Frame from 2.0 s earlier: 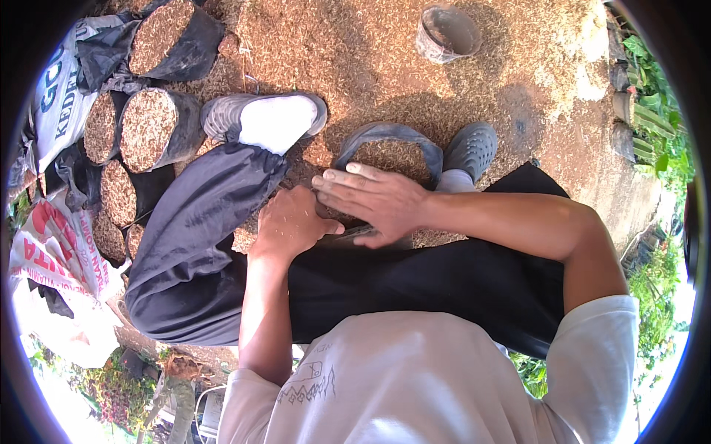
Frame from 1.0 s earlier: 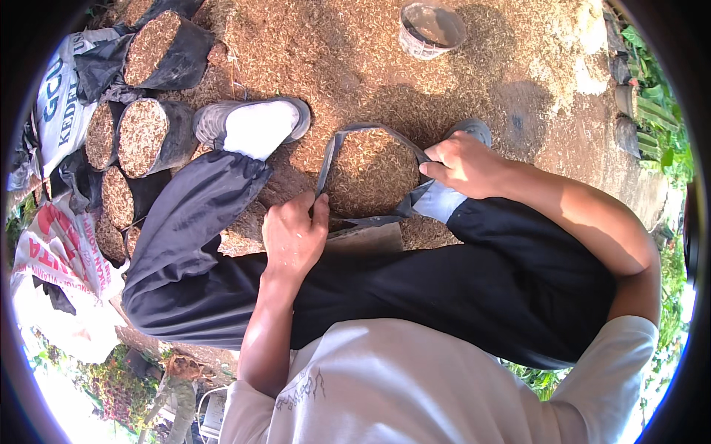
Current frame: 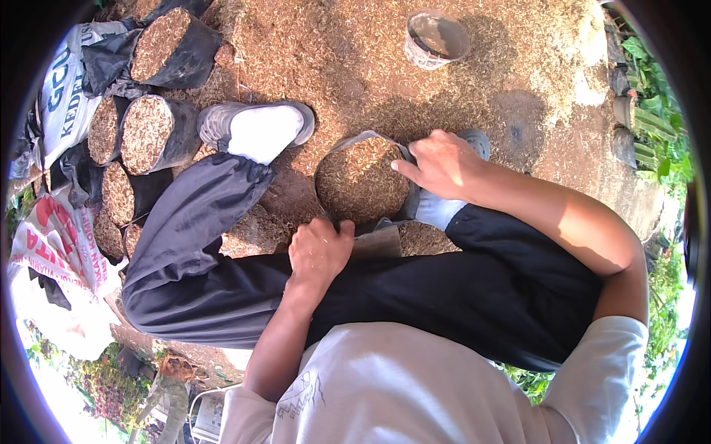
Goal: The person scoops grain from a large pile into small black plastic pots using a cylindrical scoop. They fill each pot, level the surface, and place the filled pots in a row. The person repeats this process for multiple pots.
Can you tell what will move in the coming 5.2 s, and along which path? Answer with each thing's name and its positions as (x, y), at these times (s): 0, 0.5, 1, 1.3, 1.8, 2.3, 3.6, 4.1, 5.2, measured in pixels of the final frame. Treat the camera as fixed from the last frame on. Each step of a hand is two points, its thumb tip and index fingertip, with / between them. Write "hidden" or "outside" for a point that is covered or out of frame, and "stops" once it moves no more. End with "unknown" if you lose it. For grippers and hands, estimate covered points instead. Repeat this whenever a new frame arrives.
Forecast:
grey plastic pot scoop: (435, 40) (435, 40) (435, 40) (416, 38) (456, 8) (519, 26) (434, 6) (409, 29) (401, 153)
left hand: (346, 219)/(325, 239) (352, 230)/(334, 246) (317, 135)/(324, 143) (371, 105)/(369, 93) (316, 8)/(308, 12) (314, 45)/(302, 27) (292, 49)/(295, 43) (327, 127)/(302, 125) (322, 240)/(345, 220)
right hand: (406, 169)/(429, 170) (426, 175)/(446, 184) (464, 53)/(470, 60) (419, 53)/(438, 47) outside (502, 41)/(531, 23) (429, 9)/(442, 0) (443, 38)/(430, 9) (432, 209)/(404, 142)

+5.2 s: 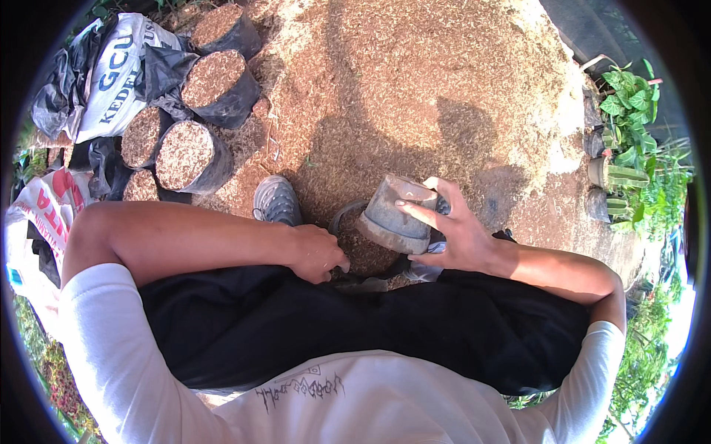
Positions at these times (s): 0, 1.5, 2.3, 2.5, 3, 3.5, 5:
grey plastic pot scoop: (399, 214) (421, 160) (503, 114) (490, 112) (455, 121) (440, 117) (437, 184)
left hand: (324, 281)/(344, 269) (324, 172)/(326, 168) (370, 103)/(356, 75) (368, 106)/(357, 81) (369, 105)/(361, 80) (353, 105)/(358, 81) (347, 226)/(321, 222)
right hand: (418, 261)/(401, 207) (447, 173)/(452, 136) (480, 123)/(508, 104) (468, 126)/(492, 102) (433, 138)/(453, 108) (417, 115)/(433, 109) (456, 201)/(451, 150)

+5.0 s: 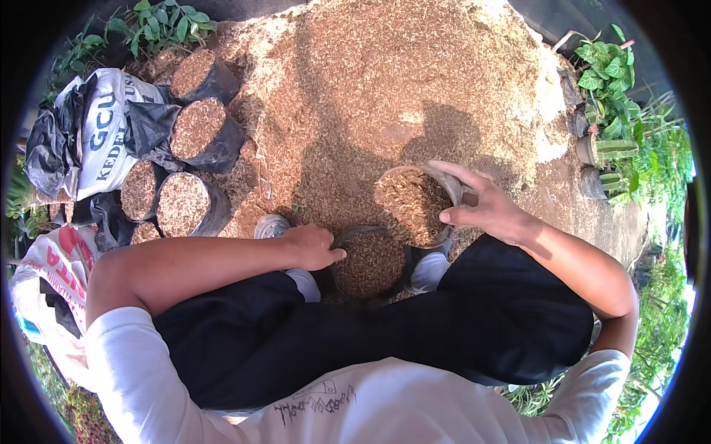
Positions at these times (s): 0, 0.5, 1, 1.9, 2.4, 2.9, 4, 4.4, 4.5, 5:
grey plastic pot scoop: (420, 204) (393, 235) (384, 240) (381, 240) (388, 200) (429, 164) (419, 129) (417, 143) (417, 149) (432, 177)
left hand: (344, 254)/(320, 252) (335, 254)/(324, 255) (336, 255)/(326, 253) (336, 254)/(325, 252) (340, 248)/(328, 247) (342, 250)/(327, 254) (334, 190)/(330, 194) (339, 185)/(333, 190) (341, 188)/(335, 192) (348, 188)/(342, 186)
right hand: (440, 219)/(430, 168) (412, 273)/(388, 223) (392, 282)/(377, 226) (411, 269)/(378, 228) (420, 224)/(403, 171) (433, 179)/(440, 143) (423, 155)/(432, 115) (416, 173)/(428, 125) (416, 180)/(426, 132) (413, 195)/(452, 165)

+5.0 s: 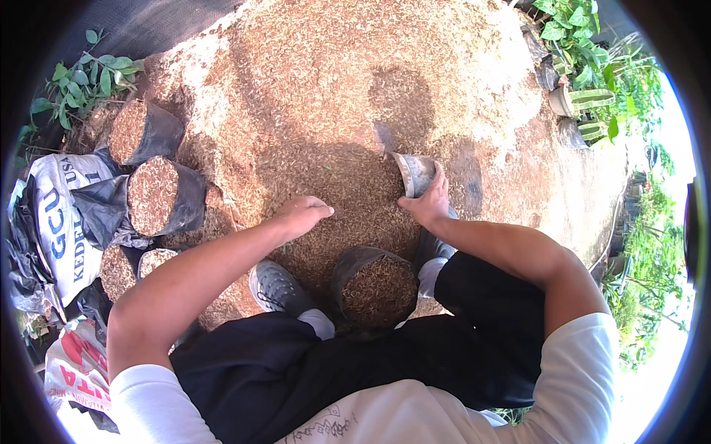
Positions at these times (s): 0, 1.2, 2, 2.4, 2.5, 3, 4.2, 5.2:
grey plastic pot scoop: (416, 175) (376, 183) (359, 157) (420, 229) (414, 249) (392, 286) (386, 130) (386, 130)
black plastic planting bag: (375, 287) (375, 287) (375, 287) (375, 287) (375, 287) (371, 304) (375, 279) (377, 283)
left hand: (331, 212)/(323, 208) (324, 205)/(321, 191) (298, 201)/(306, 193) (332, 260)/(326, 258) (341, 280)/(329, 281) (340, 284)/(324, 293) (340, 297)/(330, 306) (338, 299)/(326, 307)
right hand: (400, 200)/(435, 158) (349, 212)/(401, 173) (388, 175)/(396, 139) (439, 251)/(452, 182) (435, 285)/(443, 205) (424, 319)/(406, 261) (376, 333)/(351, 304) (354, 328)/(340, 288)

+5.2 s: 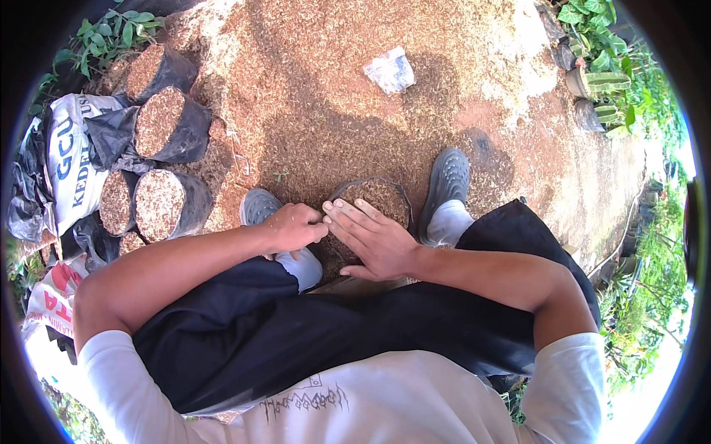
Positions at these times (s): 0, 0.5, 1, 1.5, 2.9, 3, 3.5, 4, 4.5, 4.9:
left hand: (326, 228)/(314, 241) (323, 225)/(305, 228) (314, 228)/(305, 236) (334, 256)/(328, 241) (344, 240)/(329, 251) (341, 241)/(327, 251) (328, 239)/(318, 246) (322, 233)/(313, 239) (314, 242)/(306, 249) (314, 242)/(305, 249)
right hand: (342, 266)/(330, 218) (402, 214)/(421, 207) (413, 233)/(429, 249) (406, 195)/(417, 198) (410, 201)/(426, 207) (412, 204)/(427, 210) (417, 221)/(429, 227) stops

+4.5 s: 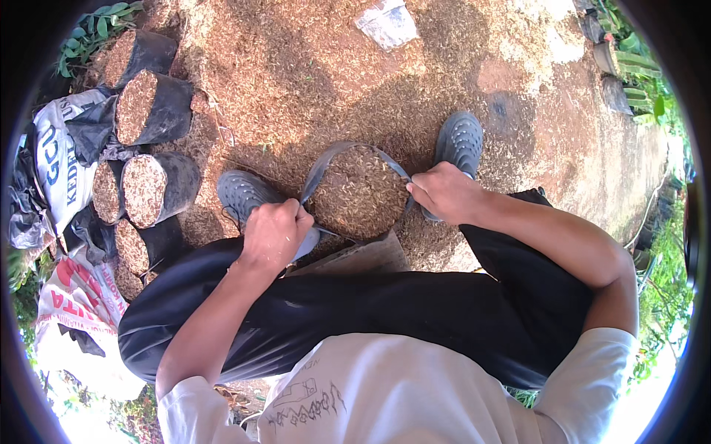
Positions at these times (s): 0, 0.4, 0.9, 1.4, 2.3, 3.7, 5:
left hand: (300, 218)/(291, 227) (299, 219)/(289, 227) (304, 221)/(294, 230) (317, 224)/(303, 230) (313, 212)/(298, 215) (327, 235)/(316, 238) (317, 214)/(309, 226)
right hand: (411, 192)/(429, 198) (413, 197)/(431, 202) (417, 191)/(430, 193) (417, 191)/(432, 189) (413, 173)/(431, 173) (391, 146)/(410, 148) (417, 171)/(414, 151)

